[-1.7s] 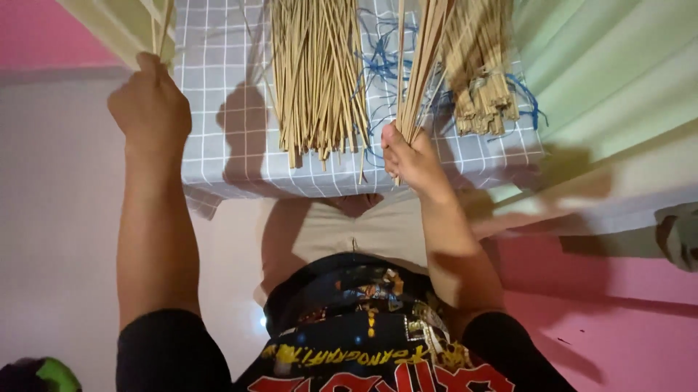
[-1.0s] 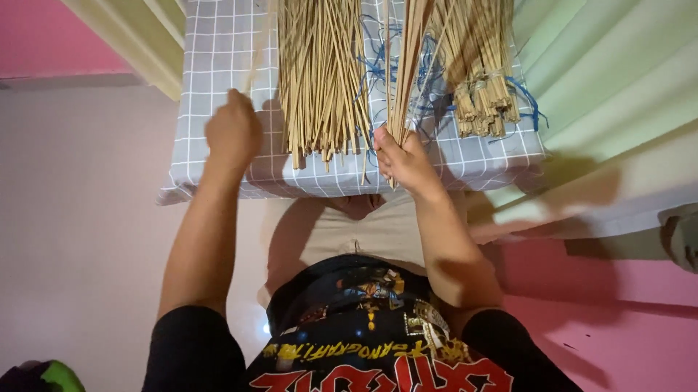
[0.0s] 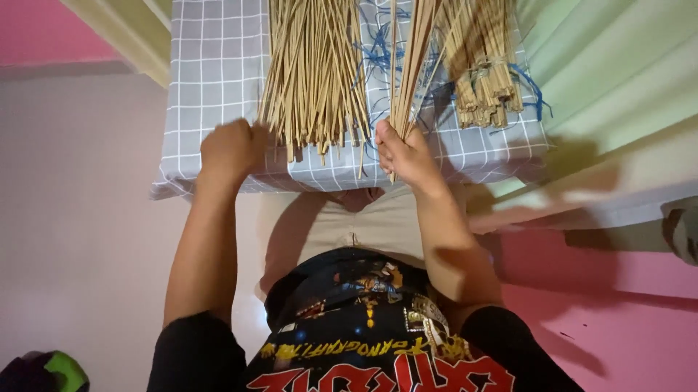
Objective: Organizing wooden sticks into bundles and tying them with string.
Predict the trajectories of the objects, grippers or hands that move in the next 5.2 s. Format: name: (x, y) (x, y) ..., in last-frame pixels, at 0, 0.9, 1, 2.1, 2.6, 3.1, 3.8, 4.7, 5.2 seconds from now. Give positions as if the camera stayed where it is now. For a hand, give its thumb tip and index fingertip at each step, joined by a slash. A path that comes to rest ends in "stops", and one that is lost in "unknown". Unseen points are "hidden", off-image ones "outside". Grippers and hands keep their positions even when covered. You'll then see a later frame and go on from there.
bundle of thin wooden sticks: (413, 63) (411, 57) (414, 59) (406, 45) (384, 42) (405, 60) hidden (405, 55) (408, 51)
few thin wooden sticks: (268, 82) (237, 51) (236, 53) (240, 69) (340, 71) (349, 85) (313, 103) (365, 73) (337, 95)
left hand: (258, 134)/(246, 144) (238, 78)/(238, 82) (235, 81)/(237, 86) (239, 106)/(252, 118) (339, 114)/(341, 129) (348, 128)/(353, 135) (316, 118)/(329, 125) (355, 128)/(365, 134) (337, 126)/(349, 126)
right hand: (382, 120)/(378, 144) (379, 124)/(376, 141) (382, 120)/(378, 142) (374, 103)/(365, 128) (362, 88)/(354, 108) (354, 107)/(355, 103) (451, 29)/(450, 54) (357, 111)/(355, 115) (375, 95)/(371, 107)

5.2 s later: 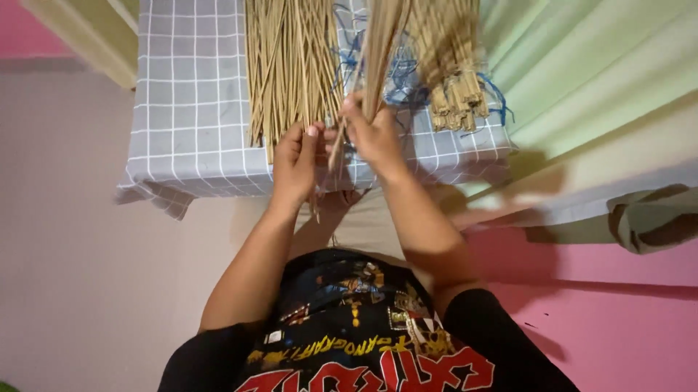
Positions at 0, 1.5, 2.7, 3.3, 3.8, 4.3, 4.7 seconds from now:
bundle of thin wooden sticks: (380, 57) (400, 70) (379, 68) (257, 105) (172, 99) (182, 94) (278, 101)
left hand: (311, 129)/(323, 128) (326, 138)/(339, 134) (257, 153)/(296, 131) (299, 131)/(291, 133) (132, 33)/(148, 54) (219, 81)/(214, 84) (311, 138)/(305, 165)
right hand: (348, 99)/(344, 111) (355, 94)/(355, 95) (359, 52)/(337, 63) (288, 194)/(306, 202) (338, 178)/(331, 159) (315, 187)/(314, 148) (292, 201)/(317, 217)

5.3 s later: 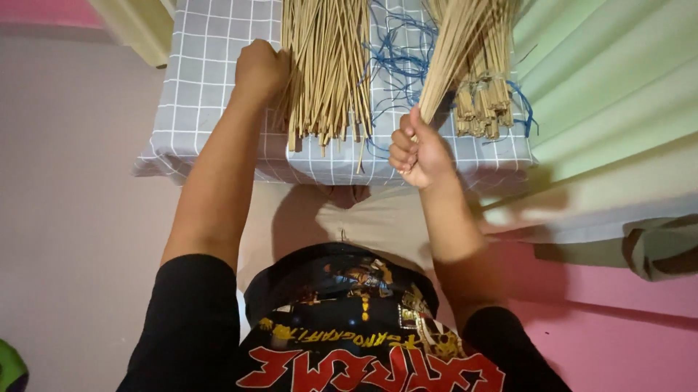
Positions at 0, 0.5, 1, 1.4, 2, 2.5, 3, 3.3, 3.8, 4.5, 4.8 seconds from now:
bundle of thin wooden sticks: (447, 57) (439, 52) (440, 58) (436, 66) (358, 82) (389, 93) (437, 98) (397, 90) (421, 97) (424, 95) (434, 96)
few thin wooden sticks: hidden (295, 32) (274, 32) (267, 50) (316, 92) (328, 101) (318, 106) (318, 109) (328, 107) (330, 111) (369, 110)
left hand: (283, 52)/(273, 72) (284, 52)/(287, 58) (276, 51)/(277, 60) (268, 64)/(287, 71) (325, 103)/(337, 88) (334, 136)/(343, 129) (323, 136)/(329, 129) (326, 141)/(331, 140) (331, 143)/(341, 136) (347, 154)/(345, 154) (347, 156)/(350, 153)
right hand: (420, 109)/(413, 134) (406, 128)/(402, 150) (405, 130)/(401, 153) (399, 129)/(387, 142) (336, 159)/(339, 158) (342, 157)/(341, 156) (365, 159)/(364, 153) (350, 160)/(350, 149) (371, 147)/(367, 178) (359, 163)/(360, 166) (363, 160)/(362, 154)

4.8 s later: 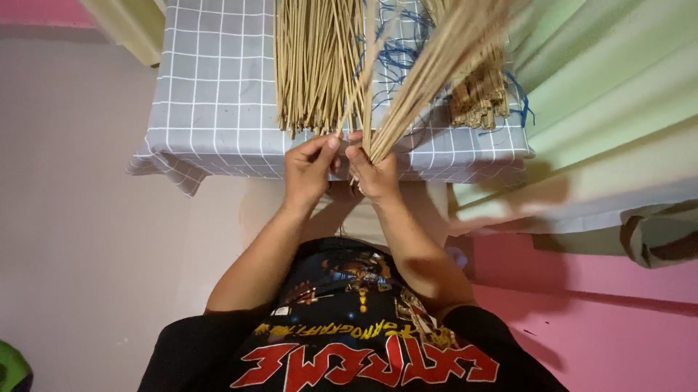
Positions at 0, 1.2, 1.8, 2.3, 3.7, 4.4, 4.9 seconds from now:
bundle of thin wooden sticks: (423, 76) outside outside outside (499, 1) outside (437, 10)
few thin wooden sticks: hidden hidden hidden (246, 15) (249, 4) (320, 20) (301, 36)
left hand: (334, 142)/(337, 139) (292, 84)/(290, 97) (271, 39)/(261, 49) (256, 43)/(254, 50) (252, 29)/(264, 29) (337, 82)/(331, 74) (317, 84)/(319, 81)
right hand: (350, 146)/(349, 140) (400, 74)/(397, 90) (388, 70)/(390, 85) (391, 72)/(391, 85) (415, 51)/(411, 80) (334, 92)/(339, 100) (352, 98)/(350, 87)

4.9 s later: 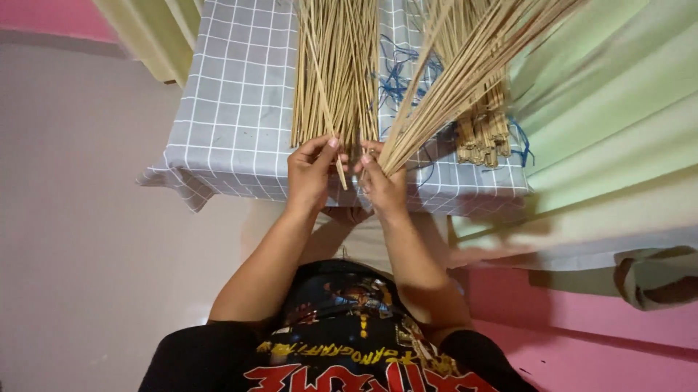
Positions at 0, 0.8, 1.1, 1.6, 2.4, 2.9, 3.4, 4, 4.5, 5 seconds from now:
bundle of thin wooden sticks: (453, 85) (424, 104) (434, 109) (428, 106) (477, 84) (474, 91) (477, 96) (486, 97) (427, 91) (468, 106)
few thin wooden sticks: (323, 96) (356, 110) (375, 108) hidden hidden hidden hidden hidden hidden hidden
few thin wooden sticks: hidden hidden hidden hidden hidden hidden (288, 86) (243, 72) (372, 108) (360, 113)
left hand: (334, 140)/(336, 137) (355, 164)/(353, 158) (362, 164)/(365, 156) (364, 166)/(347, 168) (287, 98)/(285, 106) (294, 103)/(288, 106) (291, 95)/(284, 107) (248, 90)/(254, 97) (354, 149)/(358, 139) (356, 154)/(361, 148)
right hand: (366, 155)/(365, 144) (368, 167)/(364, 174) (370, 168)/(369, 164) (364, 164)/(355, 164) (411, 116)/(413, 125) (410, 118)/(407, 130) (409, 123)/(409, 136) (421, 123)/(418, 133) (361, 130)/(365, 123) (391, 137)/(385, 144)

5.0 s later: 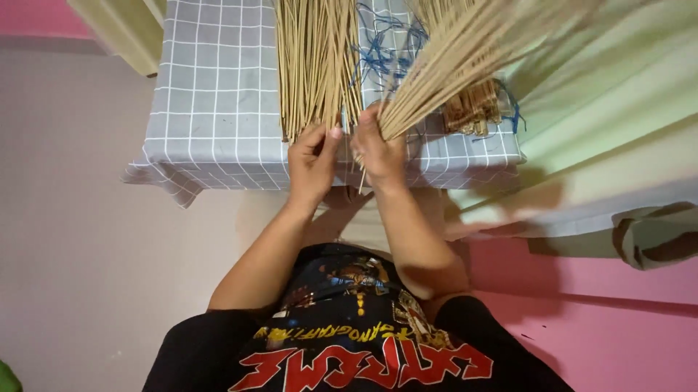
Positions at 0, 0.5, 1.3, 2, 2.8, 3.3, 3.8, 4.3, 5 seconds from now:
bundle of thin wooden sticks: (447, 68) (459, 66) (499, 39) (419, 50) (158, 92) (340, 84) (424, 86) (417, 96) (364, 87)
few thin wooden sticks: (336, 87) (382, 81) hidden hidden hidden hidden hidden hidden hidden
few thin wooden sticks: hidden hidden hidden hidden hidden hidden hidden (271, 78) (314, 75)
left hand: (337, 131)/(342, 124) (339, 145)/(350, 132) (362, 162)/(344, 127) (357, 143)/(347, 119) (248, 114)/(268, 146) (331, 114)/(344, 121) (321, 54)/(315, 65) (286, 53)/(285, 61) (316, 97)/(325, 90)
right hand: (370, 110)/(365, 117) (364, 114)/(353, 117) (432, 57)/(428, 73) (391, 76)/(394, 93) (314, 176)/(309, 165) (341, 162)/(344, 179) (392, 146)/(387, 163) (388, 141)/(384, 159) (328, 156)/(333, 154)

